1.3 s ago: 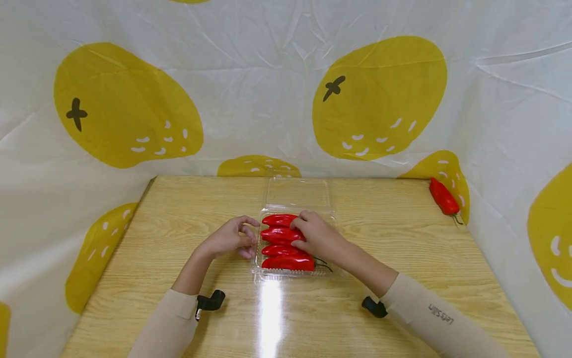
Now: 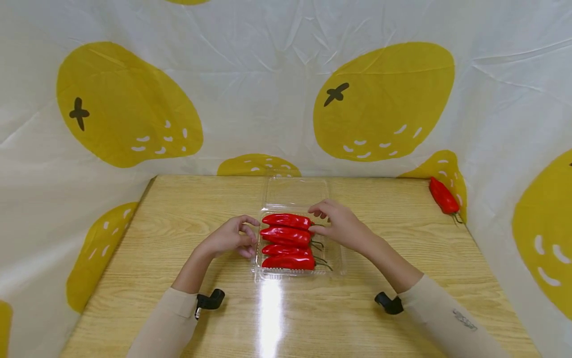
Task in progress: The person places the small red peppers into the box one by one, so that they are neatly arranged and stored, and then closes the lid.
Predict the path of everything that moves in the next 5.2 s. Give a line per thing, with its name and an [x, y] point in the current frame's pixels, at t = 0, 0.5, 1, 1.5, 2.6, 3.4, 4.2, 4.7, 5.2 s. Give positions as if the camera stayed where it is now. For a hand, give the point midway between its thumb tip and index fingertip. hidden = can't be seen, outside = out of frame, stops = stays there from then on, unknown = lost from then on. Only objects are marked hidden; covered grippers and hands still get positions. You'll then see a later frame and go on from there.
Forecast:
small red pepper: [443, 197] [443, 197] [443, 197] [440, 194] [439, 195] [432, 200] [434, 205] [435, 205] [421, 202]
right hand: [314, 223] [352, 212] [401, 199] [436, 191] [446, 201] [446, 204] [446, 208] [446, 208] [429, 204]

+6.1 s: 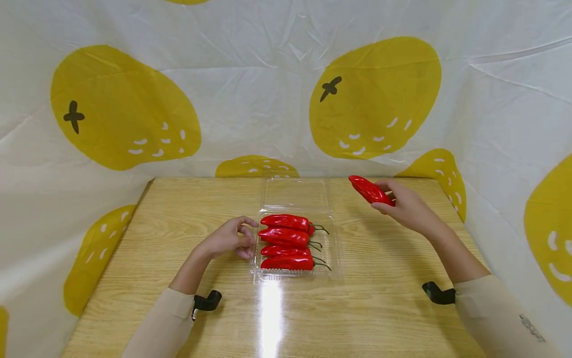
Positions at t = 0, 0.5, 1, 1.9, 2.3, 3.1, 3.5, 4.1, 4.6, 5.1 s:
small red pepper: [372, 192] [342, 199] [320, 211] [290, 237] [287, 245] [286, 249] stops
right hand: [380, 196] [352, 204] [331, 216] [304, 240] [299, 249] [297, 252] [298, 247] [316, 215] [334, 192] [336, 185]

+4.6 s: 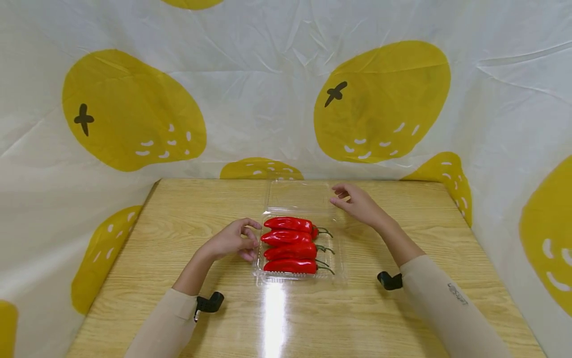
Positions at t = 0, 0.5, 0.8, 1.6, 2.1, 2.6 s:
clear plastic clamshell box: [299, 238] [299, 238] [300, 238] [301, 235] [304, 226] [307, 224]
right hand: [338, 195] [341, 188] [340, 189] [343, 181] [346, 175] [351, 177]

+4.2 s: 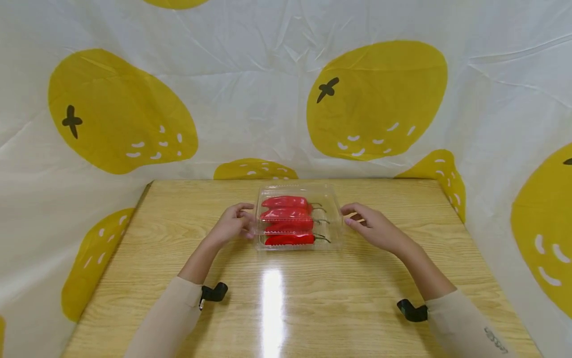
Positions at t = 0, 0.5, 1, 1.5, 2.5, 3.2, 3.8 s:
left hand: [258, 213] [255, 221] [262, 232] [262, 247] stops
right hand: [348, 217] [346, 224] [346, 228] [345, 239] [345, 246] stops

